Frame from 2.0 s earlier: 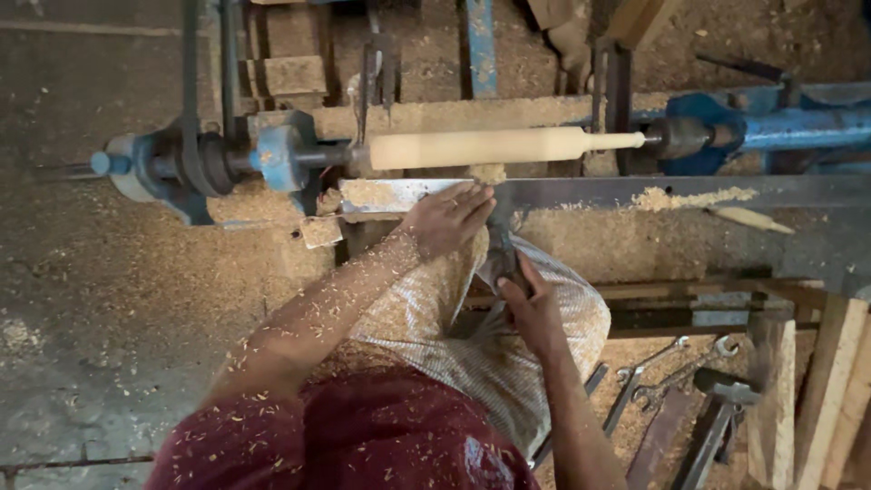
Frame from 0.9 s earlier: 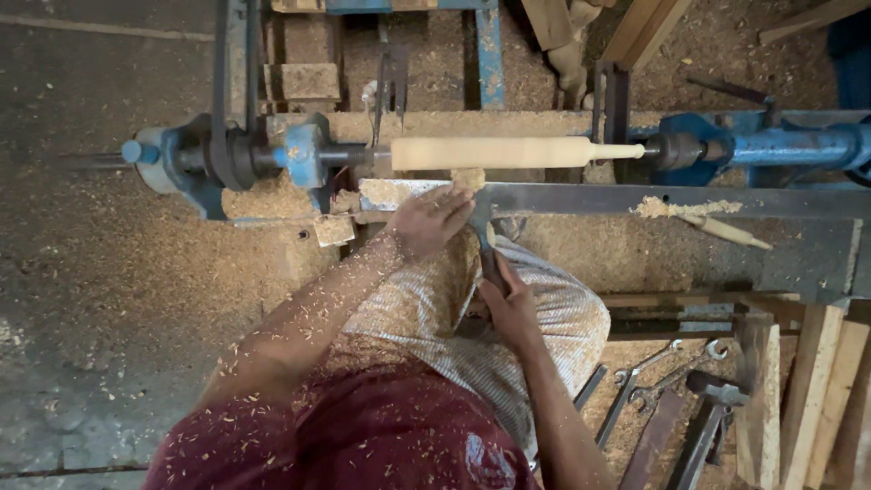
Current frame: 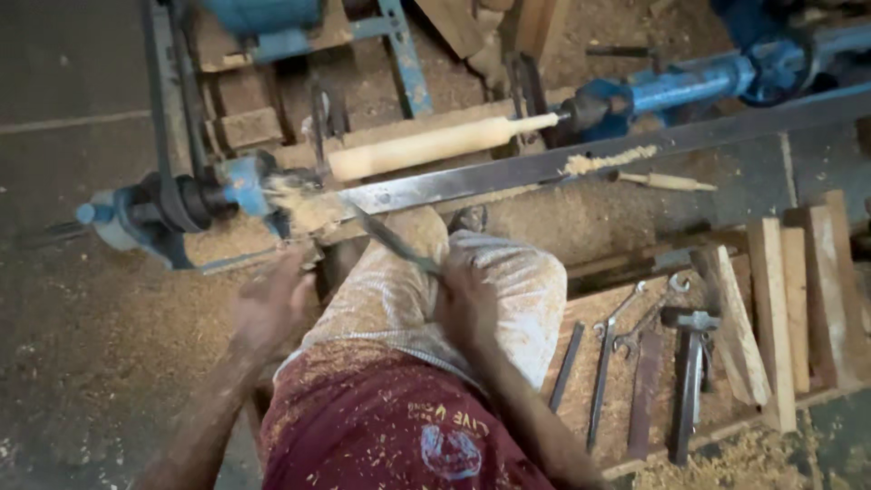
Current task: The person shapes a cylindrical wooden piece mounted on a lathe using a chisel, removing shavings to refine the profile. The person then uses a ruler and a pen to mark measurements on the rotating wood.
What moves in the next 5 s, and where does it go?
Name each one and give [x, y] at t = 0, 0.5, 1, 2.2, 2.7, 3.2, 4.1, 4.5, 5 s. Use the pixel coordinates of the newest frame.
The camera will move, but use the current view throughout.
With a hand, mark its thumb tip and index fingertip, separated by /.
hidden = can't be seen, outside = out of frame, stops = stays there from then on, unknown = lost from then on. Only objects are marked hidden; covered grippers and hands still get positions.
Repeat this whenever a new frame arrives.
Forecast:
wide flat chisel: [404, 249] [525, 375] [578, 382] stops
green and white tape measure: hidden [467, 467] [467, 467] [429, 352] [471, 302] [453, 321] [381, 289] [396, 285] [493, 325]
left hand: [312, 275]/[302, 244] [349, 194]/[341, 168] [373, 186]/[356, 164] [452, 335]/[457, 326] [253, 211]/[288, 229] [224, 231]/[272, 235] [397, 294]/[385, 291] [412, 286]/[399, 279] [520, 339]/[517, 328]
right hand: [434, 281]/[437, 257] [490, 422]/[490, 416] [504, 432]/[506, 431] [448, 351]/[449, 340] [493, 310]/[496, 307] [474, 329]/[476, 325] [516, 405]/[537, 389] [480, 472]/[467, 470] [488, 478]/[496, 465]

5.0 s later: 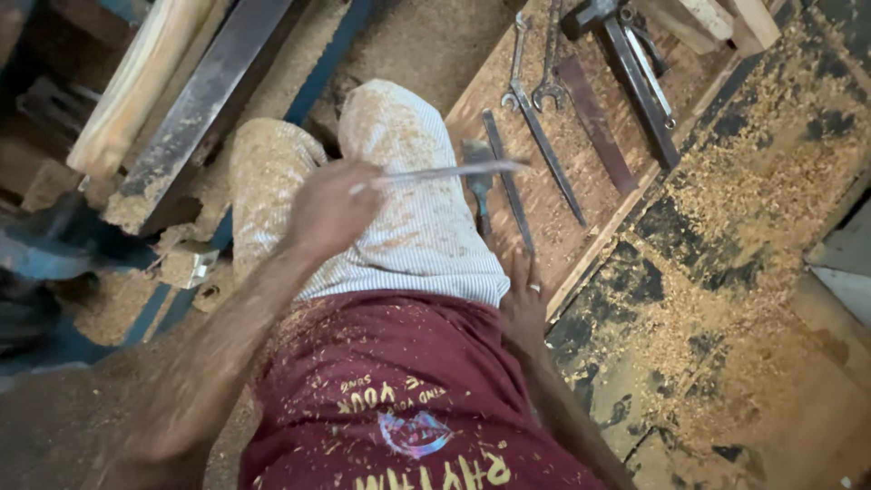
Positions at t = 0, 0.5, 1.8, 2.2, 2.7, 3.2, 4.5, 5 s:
green and white tape measure: [357, 191] [474, 189] [123, 205] [91, 166] [121, 206] [124, 216] [61, 211] [35, 207]
white and lilac pen: hidden hidden [178, 146] [129, 144] [201, 98] [112, 116] outside outside
left hand: [388, 186]/[388, 169] [476, 189]/[479, 185] [101, 170]/[110, 149] [109, 153]/[119, 140] [64, 166]/[91, 162] [46, 174]/[91, 167] [72, 198]/[74, 201] [43, 204]/[34, 206]
right hand: [499, 288]/[504, 269] [476, 261]/[480, 234] [142, 106]/[128, 116] [149, 147]/[149, 148] [191, 91]/[172, 88] [120, 93]/[108, 87] outside outside

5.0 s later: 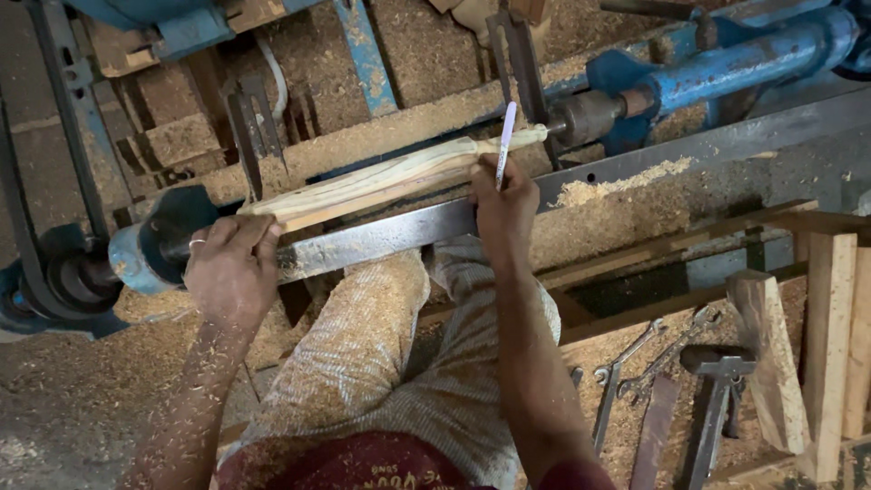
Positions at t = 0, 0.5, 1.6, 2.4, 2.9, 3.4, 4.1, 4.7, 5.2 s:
white and lilac pen: [505, 144] [506, 143] [514, 129] [436, 191] [395, 234] [394, 233] [396, 232] [460, 185] [387, 206]
left hand: [278, 226]/[268, 220] [278, 236]/[268, 223] [280, 226]/[270, 213] [275, 232]/[266, 212] [274, 229]/[266, 213] [277, 232]/[266, 211] [275, 232]/[266, 214] [273, 230]/[268, 216] [253, 229]/[254, 223]
right hand: [475, 173]/[479, 161] [477, 167]/[478, 155] [497, 159]/[499, 143] [409, 206]/[400, 201] [359, 220]/[352, 212] [355, 214]/[352, 210] [353, 211]/[351, 211] [446, 167]/[438, 149] [351, 185]/[346, 183]

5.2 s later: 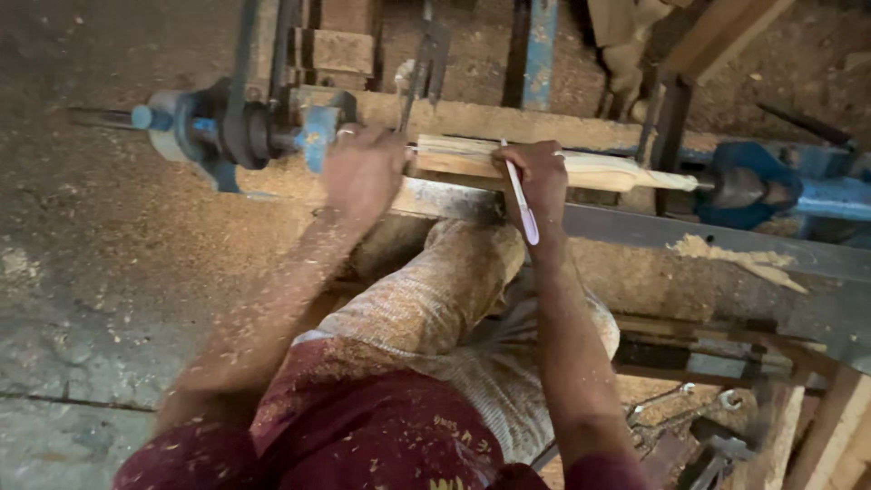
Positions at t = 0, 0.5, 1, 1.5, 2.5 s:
white and lilac pen: [520, 193] [525, 198] [570, 203] [578, 219] [473, 198]
right hand: [497, 161]/[496, 157] [508, 166]/[509, 153] [541, 168]/[546, 156] [545, 195]/[550, 179] [442, 176]/[443, 166]

